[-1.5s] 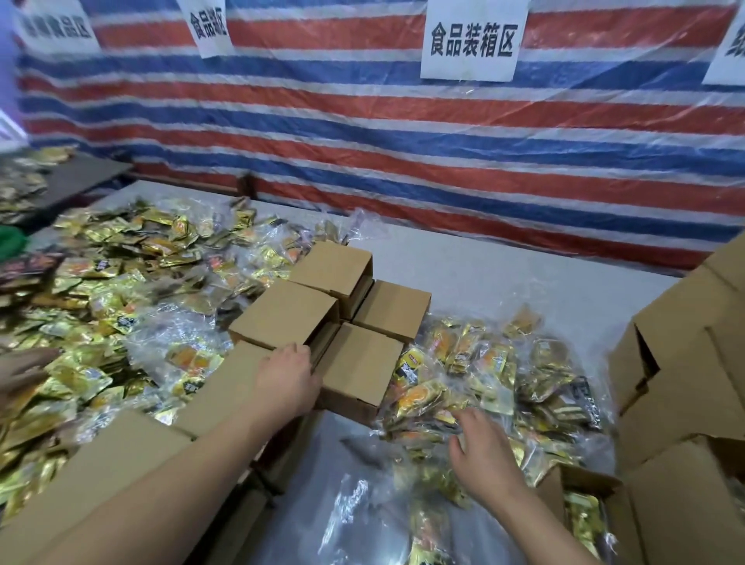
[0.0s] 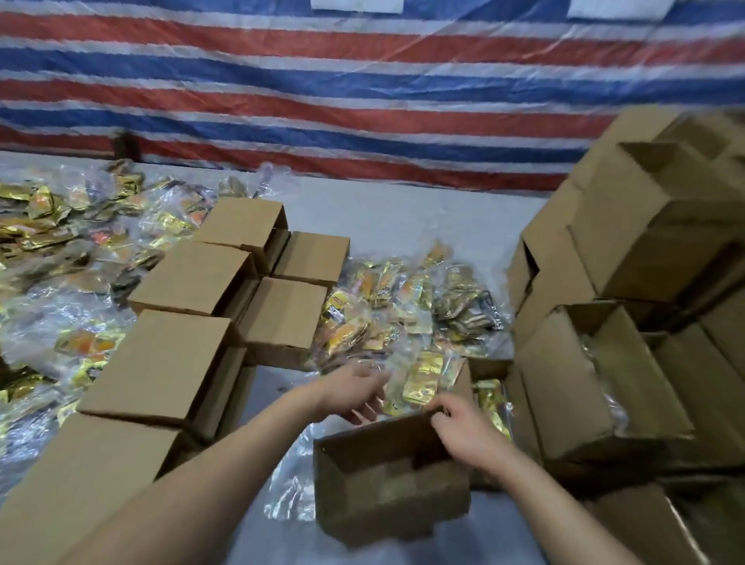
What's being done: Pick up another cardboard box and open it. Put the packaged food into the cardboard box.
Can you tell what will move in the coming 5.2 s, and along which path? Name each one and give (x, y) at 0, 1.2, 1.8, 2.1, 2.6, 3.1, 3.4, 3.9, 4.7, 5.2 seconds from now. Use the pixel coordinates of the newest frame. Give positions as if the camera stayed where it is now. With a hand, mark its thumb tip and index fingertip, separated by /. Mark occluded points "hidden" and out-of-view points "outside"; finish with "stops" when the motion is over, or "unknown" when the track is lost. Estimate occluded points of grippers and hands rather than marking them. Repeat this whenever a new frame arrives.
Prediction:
small open cardboard box: (392, 478) (374, 461) (374, 474) (374, 474) (376, 465) (375, 470) (382, 464) (387, 472) stops
clear bag of gold snack packets: hidden (307, 365) (404, 335) (397, 396) (352, 475) (354, 484) (359, 478) (368, 481) (381, 477) (381, 477)
clear bag of gold and orange snack packets: (345, 338) (345, 338) (345, 338) (345, 338) (345, 338) (345, 338) (345, 338) (345, 338) (359, 326) (373, 312)
left hand: (390, 377)/(379, 403) (309, 387)/(306, 383) (419, 347)/(414, 339) (353, 434)/(349, 402) (338, 421)/(341, 439) (340, 417)/(345, 434) (342, 417)/(348, 435) (351, 409)/(350, 428) (356, 342)/(344, 330) (390, 266)/(400, 288)
right hand: (434, 415)/(419, 416) (414, 425)/(412, 412) (400, 331)/(375, 339) (382, 400)/(383, 383) (355, 481)/(356, 468) (361, 486)/(356, 473) (376, 462)/(376, 463) (366, 451)/(380, 471) (409, 371)/(403, 385) (391, 273)/(389, 274)

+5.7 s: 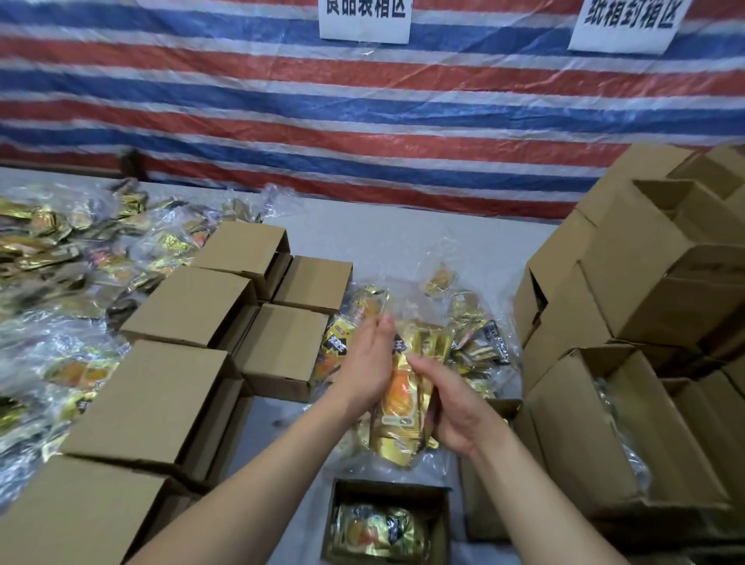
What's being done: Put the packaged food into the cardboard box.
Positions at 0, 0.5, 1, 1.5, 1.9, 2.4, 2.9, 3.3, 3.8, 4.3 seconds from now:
small open cardboard box: (388, 523) (388, 523) (390, 520) (391, 533) (390, 524) (388, 528) outside outside outside (551, 562)
clear bag of gold and orange snack packets: (405, 394) (368, 430) (351, 517) (362, 527) (360, 517) (378, 523) outside outside outside hidden
left hand: (384, 309)/(391, 315) (348, 446)/(353, 448) (340, 469)/(350, 477) (349, 469)/(354, 487) (348, 463)/(357, 475) (355, 460)/(362, 475) (377, 482)/(356, 469) outside (535, 553)/outside (394, 466)/(389, 488)
right hand: (395, 358)/(380, 364) (384, 479)/(383, 448) (359, 530)/(353, 514) (371, 553)/(363, 517) (362, 517)/(369, 541) (395, 486)/(386, 466) (429, 534)/(422, 521) outside outside (484, 483)/(489, 494)

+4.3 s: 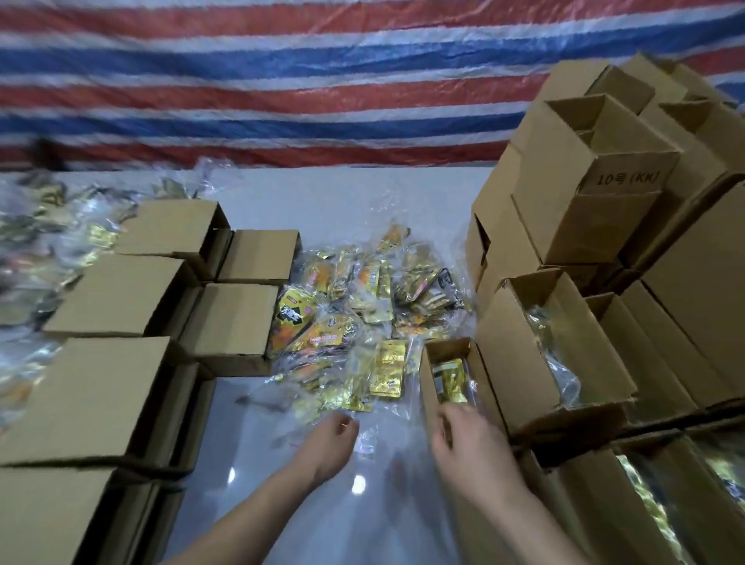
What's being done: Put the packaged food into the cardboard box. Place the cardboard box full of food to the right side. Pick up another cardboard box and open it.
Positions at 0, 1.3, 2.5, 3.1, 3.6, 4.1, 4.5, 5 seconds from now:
brown cardboard box: (91, 403) (167, 397) (332, 476) (332, 469) stops
clear bag of gold snack packets: (320, 396) (320, 396) (320, 396) (317, 386) (327, 334) (345, 341) (355, 350) (353, 378)
left hand: (354, 420)/(350, 441) (146, 367)/(140, 349) (300, 380)/(299, 343) (303, 346)/(308, 344) (305, 275)/(309, 290) (308, 273)/(319, 263) (287, 262)/(278, 235) (332, 333)/(365, 354)
right hand: (433, 420)/(439, 429) (307, 375)/(314, 383) (380, 435)/(383, 442) (359, 384)/(363, 377) (384, 310)/(351, 328) (370, 326)/(335, 324) (337, 343)/(350, 336) (324, 368)/(360, 323)

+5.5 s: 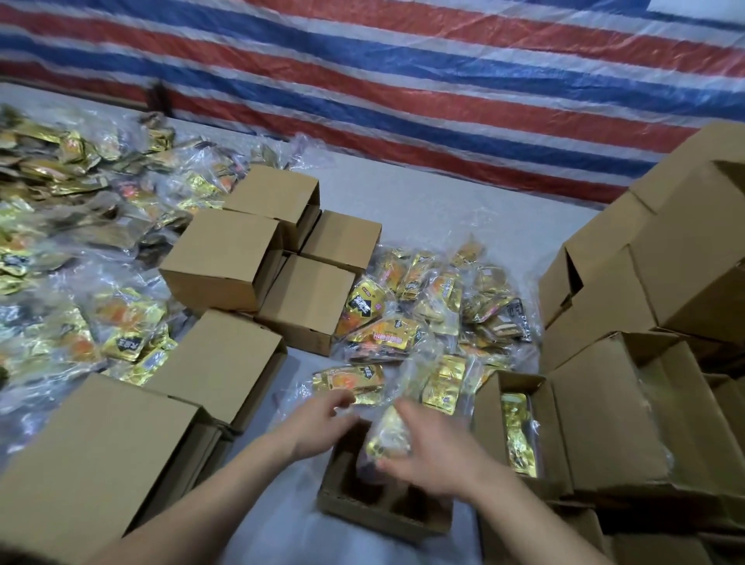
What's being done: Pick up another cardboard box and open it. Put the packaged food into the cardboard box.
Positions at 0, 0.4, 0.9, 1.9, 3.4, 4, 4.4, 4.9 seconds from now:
brown cardboard box: (388, 483) (386, 474) (398, 458) (398, 458) (387, 493) (393, 479) (396, 476) (419, 490)
clear bag of gold snack packets: (387, 440) (362, 480) (390, 470) (390, 470) hidden hidden hidden hidden
clear bag of gold and orange snack packets: (349, 382) (349, 382) (360, 378) (429, 287) (374, 449) (373, 479) (373, 475) (421, 493)
left hand: (358, 410)/(358, 405) (353, 417)/(356, 430) (343, 397)/(343, 369) (408, 319)/(420, 291) (354, 422)/(359, 421) (353, 418)/(359, 428) (356, 416)/(364, 426) (401, 417)/(407, 430)
right hand: (377, 465)/(389, 416) (355, 495)/(366, 475) (392, 428)/(395, 406) (408, 308)/(400, 295) (369, 480)/(374, 448) (396, 477)/(403, 470) (382, 475)/(395, 487) (440, 457)/(433, 442)

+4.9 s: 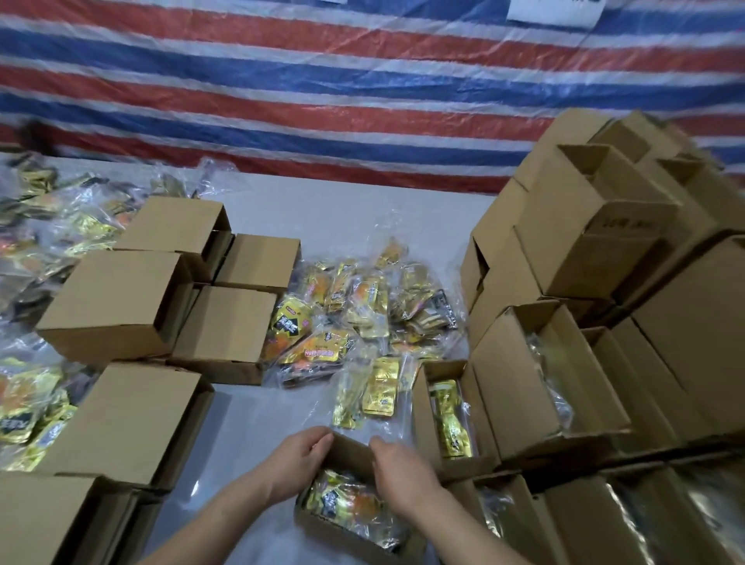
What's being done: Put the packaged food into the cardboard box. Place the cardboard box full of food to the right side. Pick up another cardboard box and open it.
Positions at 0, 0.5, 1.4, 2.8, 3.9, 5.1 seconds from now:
brown cardboard box: (360, 501) (356, 467) (482, 385) stops
brown cardboard box: (47, 522) (47, 522) hidden hidden outside (318, 519)
clear bag of gold and orange snack packets: (353, 506) (354, 474) (477, 386) hidden hidden (474, 389)
slim clear bag of gold snack packets: (348, 396) (348, 396) hidden (356, 380) hidden (340, 407)
left hand: (332, 432)/(341, 444) (335, 397)/(340, 403) (450, 306)/(462, 316) (358, 393)/(346, 401) (98, 415)/(49, 396) (300, 475)/(294, 477)
right hand: (377, 462)/(370, 448) (397, 449)/(386, 436) (523, 361)/(529, 318) (425, 302)/(426, 305) (156, 383)/(163, 384) (358, 473)/(354, 477)

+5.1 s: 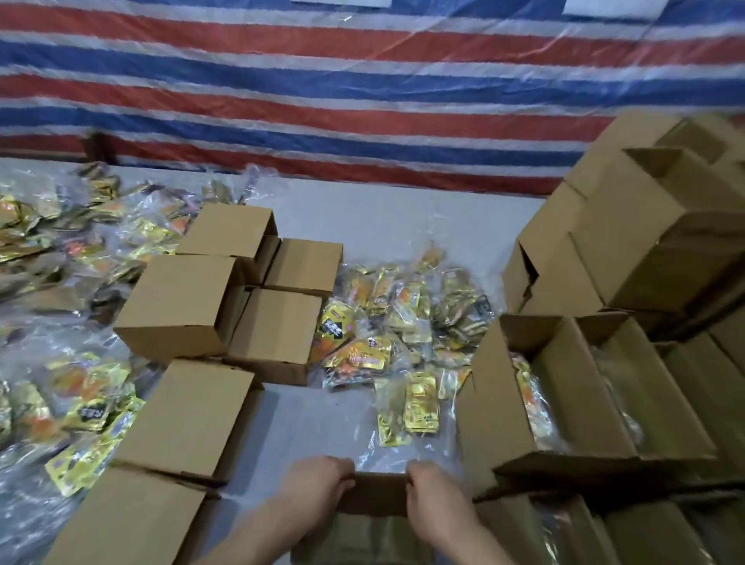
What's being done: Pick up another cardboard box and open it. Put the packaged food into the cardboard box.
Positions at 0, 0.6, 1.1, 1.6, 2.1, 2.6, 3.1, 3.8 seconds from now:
brown cardboard box: (367, 522) (375, 526) (375, 526) (375, 526) (370, 557) (380, 492) (383, 478) (386, 481)
slim clear bag of gold snack packets: (390, 412) (391, 411) (359, 377) (381, 380) (403, 403) (358, 508) (353, 492) (376, 489)
left hand: (353, 478)/(346, 479) (379, 425)/(373, 423) (352, 377)/(355, 387) (392, 348)/(366, 366) (348, 499)/(348, 464) (348, 452)/(354, 456) (354, 440)/(359, 444) (382, 388)/(367, 414)
right hand: (409, 480)/(404, 484) (410, 460)/(419, 444) (389, 383)/(390, 388) (370, 326)/(344, 359) (397, 363)/(399, 343) (370, 528)/(365, 504) (361, 497)/(359, 480) (407, 402)/(399, 414)

